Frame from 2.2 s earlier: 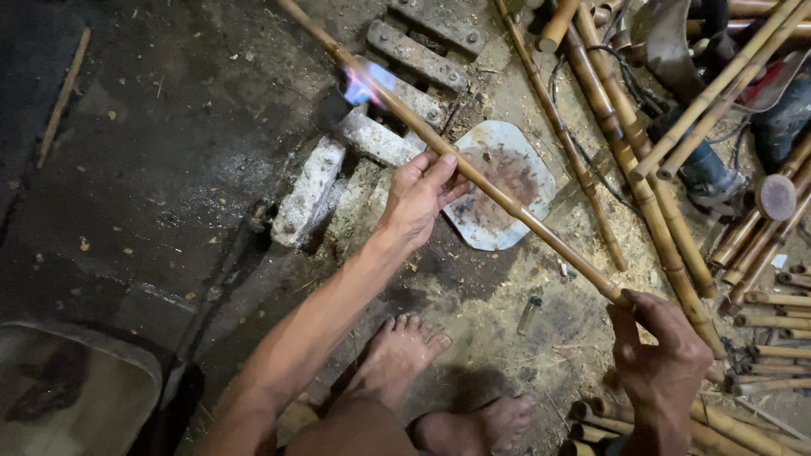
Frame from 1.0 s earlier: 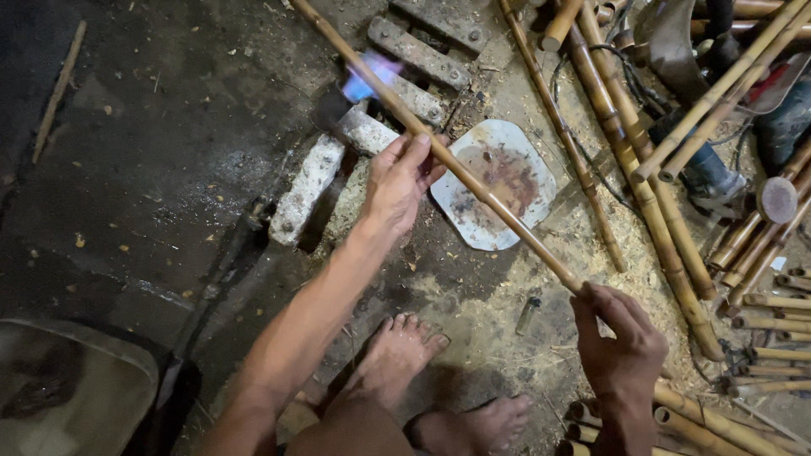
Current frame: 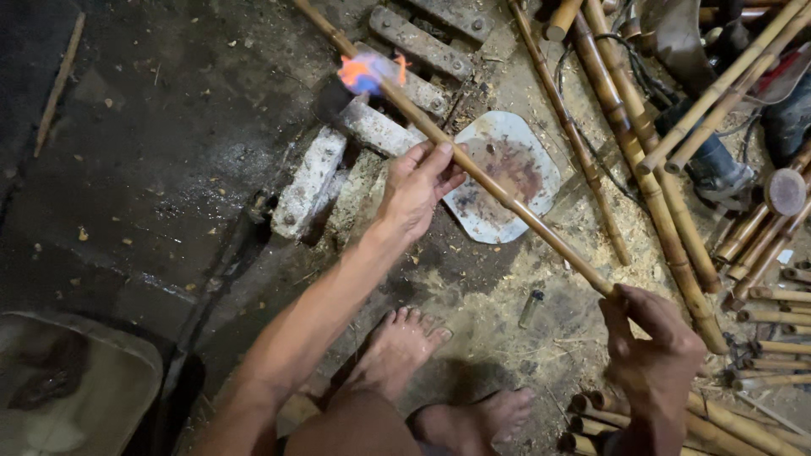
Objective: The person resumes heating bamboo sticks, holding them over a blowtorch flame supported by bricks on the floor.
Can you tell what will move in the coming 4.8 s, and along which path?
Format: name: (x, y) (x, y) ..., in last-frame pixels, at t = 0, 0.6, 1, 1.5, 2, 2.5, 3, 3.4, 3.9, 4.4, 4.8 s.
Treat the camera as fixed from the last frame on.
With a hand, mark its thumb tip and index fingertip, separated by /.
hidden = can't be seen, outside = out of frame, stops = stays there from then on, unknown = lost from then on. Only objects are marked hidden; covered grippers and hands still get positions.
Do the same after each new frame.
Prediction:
thin scorched bamboo stick: (454, 151) (456, 152) (454, 150) (439, 143) (447, 151) (444, 139) (439, 143) (441, 141) (446, 144) (453, 147) (459, 149)
left hand: (450, 154)/(454, 148) (452, 156)/(454, 150) (446, 150)/(449, 144) (422, 133)/(428, 124) (425, 133)/(429, 126) (425, 135)/(425, 123) (420, 137)/(421, 124) (419, 136)/(419, 117) (426, 143)/(427, 126) (441, 151)/(442, 137) (454, 160)/(456, 149)
right hand: (609, 299)/(615, 289) (608, 304)/(614, 292) (601, 299)/(607, 288) (569, 291)/(579, 277) (563, 295)/(582, 282) (574, 297)/(567, 290) (564, 295)/(564, 282) (564, 290)/(571, 277) (572, 294)/(577, 279) (589, 299)/(593, 282) (606, 303)/(612, 291)

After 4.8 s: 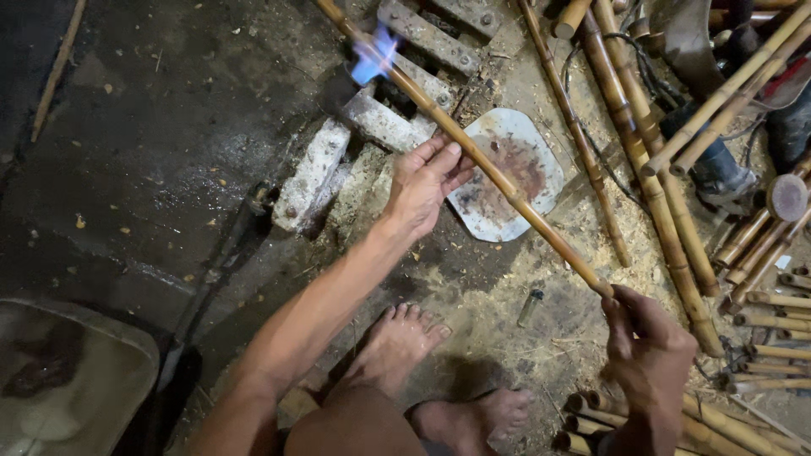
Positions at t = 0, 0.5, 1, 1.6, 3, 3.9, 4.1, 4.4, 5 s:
thin scorched bamboo stick: (465, 143) (455, 138) (451, 139) (453, 143) (473, 148) (537, 129) (535, 139) (531, 141) (518, 129)
left hand: (460, 155)/(462, 143) (435, 134)/(438, 120) (433, 138)/(434, 122) (439, 139)/(440, 126) (462, 150)/(465, 135) (545, 129)/(543, 133) (543, 137)/(541, 139) (541, 141)/(539, 142) (482, 130)/(487, 78)
right hand: (608, 302)/(615, 290) (575, 292)/(586, 283) (570, 293)/(581, 282) (585, 293)/(589, 279) (608, 301)/(623, 285) (685, 213)/(678, 217) (667, 229)/(666, 225) (663, 237)/(659, 248) (654, 249)/(648, 252)

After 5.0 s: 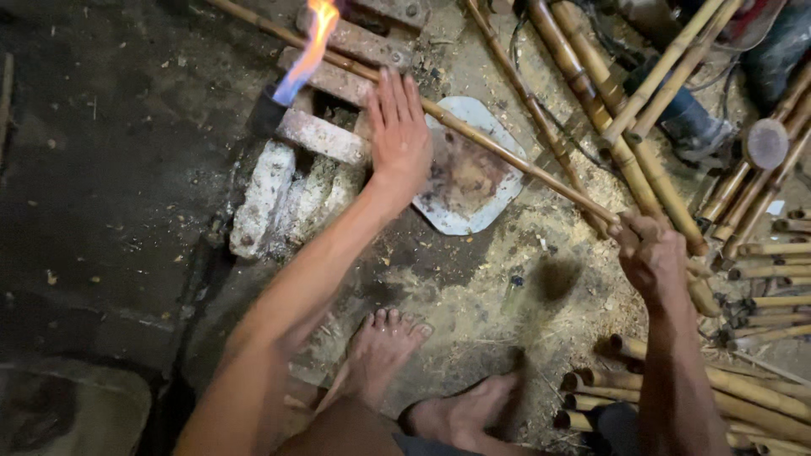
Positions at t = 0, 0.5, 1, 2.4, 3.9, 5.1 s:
thin scorched bamboo stick: (456, 124) (456, 123) (467, 119) (577, 137) (526, 154) (460, 126)
left hand: (416, 133)/(410, 79) (422, 148)/(406, 99) (422, 130)/(415, 83) (436, 237)/(439, 230) (507, 86)/(522, 89) (483, 132)/(474, 137)
right hand: (618, 224)/(614, 227) (618, 223)/(621, 213) (637, 197)/(629, 194) (619, 168)/(566, 143) (524, 305)/(543, 248) (605, 238)/(606, 222)

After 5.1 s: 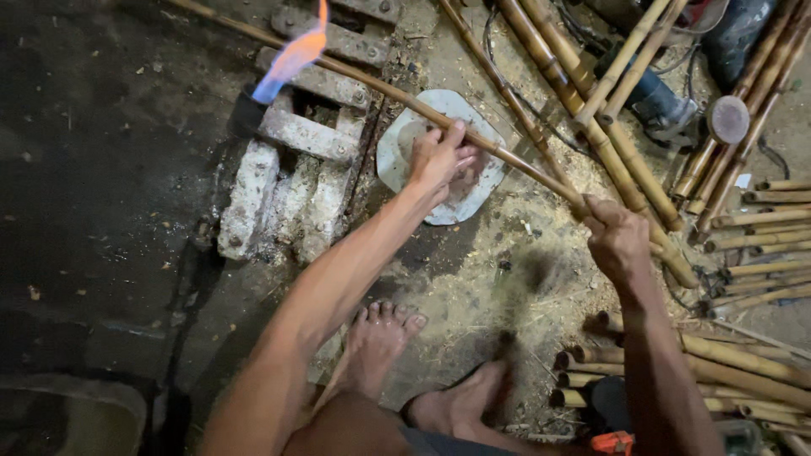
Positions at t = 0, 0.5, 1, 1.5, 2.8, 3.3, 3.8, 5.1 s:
thin scorched bamboo stick: (437, 118) (476, 106) (547, 73) (585, 76) (596, 74) (574, 80) (461, 128) (424, 196)
left hand: (459, 122)/(451, 129) (435, 132)/(430, 116) (213, 234)/(181, 224) (219, 234)/(192, 225) (220, 235)/(193, 224) (220, 235)/(193, 224) (215, 237)/(190, 228) (204, 239)/(181, 226)
right hand: (581, 219)/(580, 204) (507, 246)/(503, 218) (572, 118)/(532, 99) (617, 108)/(543, 86) (614, 114)/(545, 72) (584, 131)/(532, 98) (479, 286)/(478, 262) (556, 345)/(567, 314)

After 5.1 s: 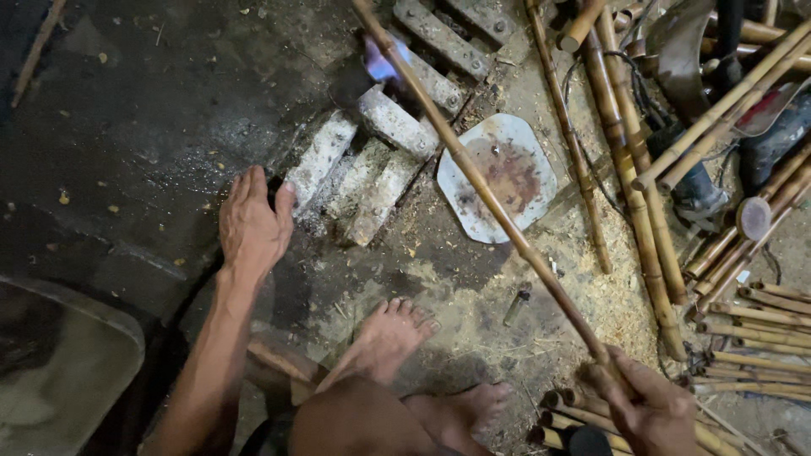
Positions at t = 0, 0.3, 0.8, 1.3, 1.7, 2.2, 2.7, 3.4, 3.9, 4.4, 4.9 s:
thin scorched bamboo stick: (494, 205) (514, 201) (518, 199) (512, 193) (509, 199) (496, 195) (502, 184) (537, 209) (555, 214) (563, 221) (565, 224)
left hand: (286, 186)/(257, 167) (274, 186)/(239, 168) (101, 335)/(98, 339) (318, 221)/(294, 199) (493, 195)/(493, 157) (490, 186)/(484, 180) (491, 180)/(489, 168) (496, 174)/(495, 162) (494, 169)/(497, 158) stops
right hand: (594, 375)/(609, 349) (626, 366)/(644, 345) (635, 362)/(652, 345) (641, 363)/(660, 343) (639, 382)/(651, 359) (626, 366)/(629, 338) (626, 349)/(637, 326) (643, 324)/(650, 305) (647, 320)/(662, 308) (661, 317)/(670, 304) (653, 321)/(666, 310)

